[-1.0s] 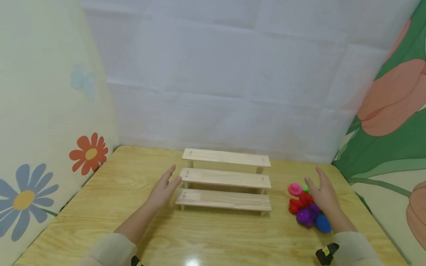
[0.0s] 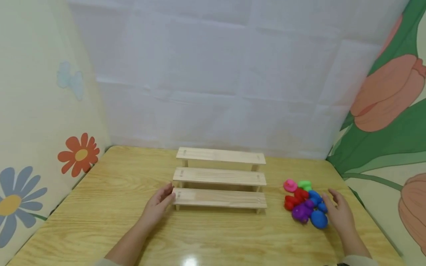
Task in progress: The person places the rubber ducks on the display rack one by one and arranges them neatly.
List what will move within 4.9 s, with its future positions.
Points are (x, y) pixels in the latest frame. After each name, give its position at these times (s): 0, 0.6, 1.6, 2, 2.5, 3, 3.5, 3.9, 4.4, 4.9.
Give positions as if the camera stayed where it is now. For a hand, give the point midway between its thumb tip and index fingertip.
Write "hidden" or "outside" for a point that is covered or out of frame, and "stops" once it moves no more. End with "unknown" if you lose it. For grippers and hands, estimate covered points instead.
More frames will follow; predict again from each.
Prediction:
blue rubber duck: (323, 207) (323, 207) (327, 203) (328, 203) (330, 204) (332, 205) (335, 207) (336, 208) (332, 203) (325, 193)
right hand: (311, 189) (312, 196) (308, 197) (309, 198) (313, 198) (315, 199) (318, 199) (320, 201) (316, 196) (310, 186)

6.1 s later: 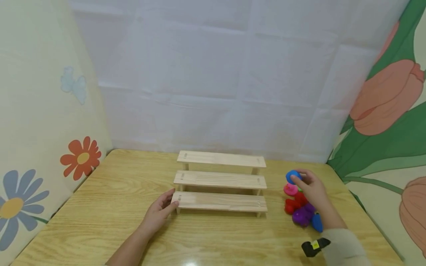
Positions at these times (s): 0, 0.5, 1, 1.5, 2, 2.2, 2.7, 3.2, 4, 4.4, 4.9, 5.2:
blue rubber duck: (294, 177) (277, 167) (259, 159) (243, 156) (224, 155) (220, 156) (212, 156) (211, 156) (202, 155) stops
right hand: (278, 172) (262, 162) (244, 155) (228, 152) (208, 152) (203, 153) (194, 153) (194, 152) (187, 151) stops

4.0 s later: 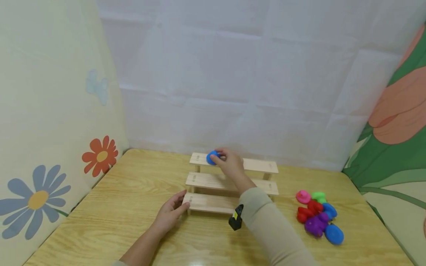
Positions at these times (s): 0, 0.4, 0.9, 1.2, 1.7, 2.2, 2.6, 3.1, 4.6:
right hand: (199, 153) (197, 151) (198, 151) (199, 153) (209, 155) (224, 158) (236, 163) (253, 169) (300, 194)

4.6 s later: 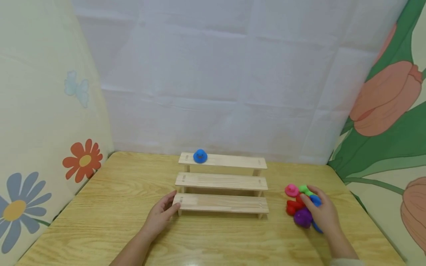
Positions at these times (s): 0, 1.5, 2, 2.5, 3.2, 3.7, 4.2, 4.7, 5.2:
purple rubber duck: (302, 218) (302, 218) (302, 217) (302, 217) (300, 218) (298, 216) (293, 215) (290, 213) (289, 207)
right hand: (289, 188) (288, 209) (285, 212) (285, 212) (280, 215) (275, 213) (270, 211) (267, 209) (269, 202)

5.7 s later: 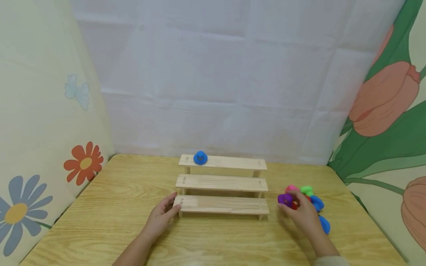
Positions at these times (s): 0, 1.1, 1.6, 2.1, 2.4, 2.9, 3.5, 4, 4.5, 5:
purple rubber duck: (286, 200) (269, 179) (258, 169) (247, 162) (240, 160) (233, 159) (229, 159) stops
right hand: (268, 195) (253, 176) (242, 168) (231, 161) (225, 159) (216, 159) stops

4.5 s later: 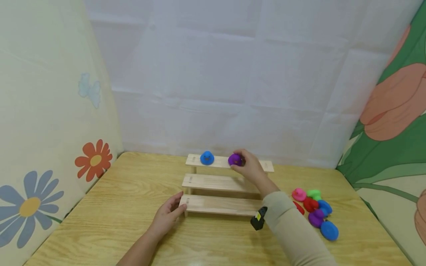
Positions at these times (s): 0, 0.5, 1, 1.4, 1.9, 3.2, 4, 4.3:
right hand: (219, 159) (222, 158) (233, 158) (245, 164) (265, 172) (304, 200) (311, 215) (310, 219)

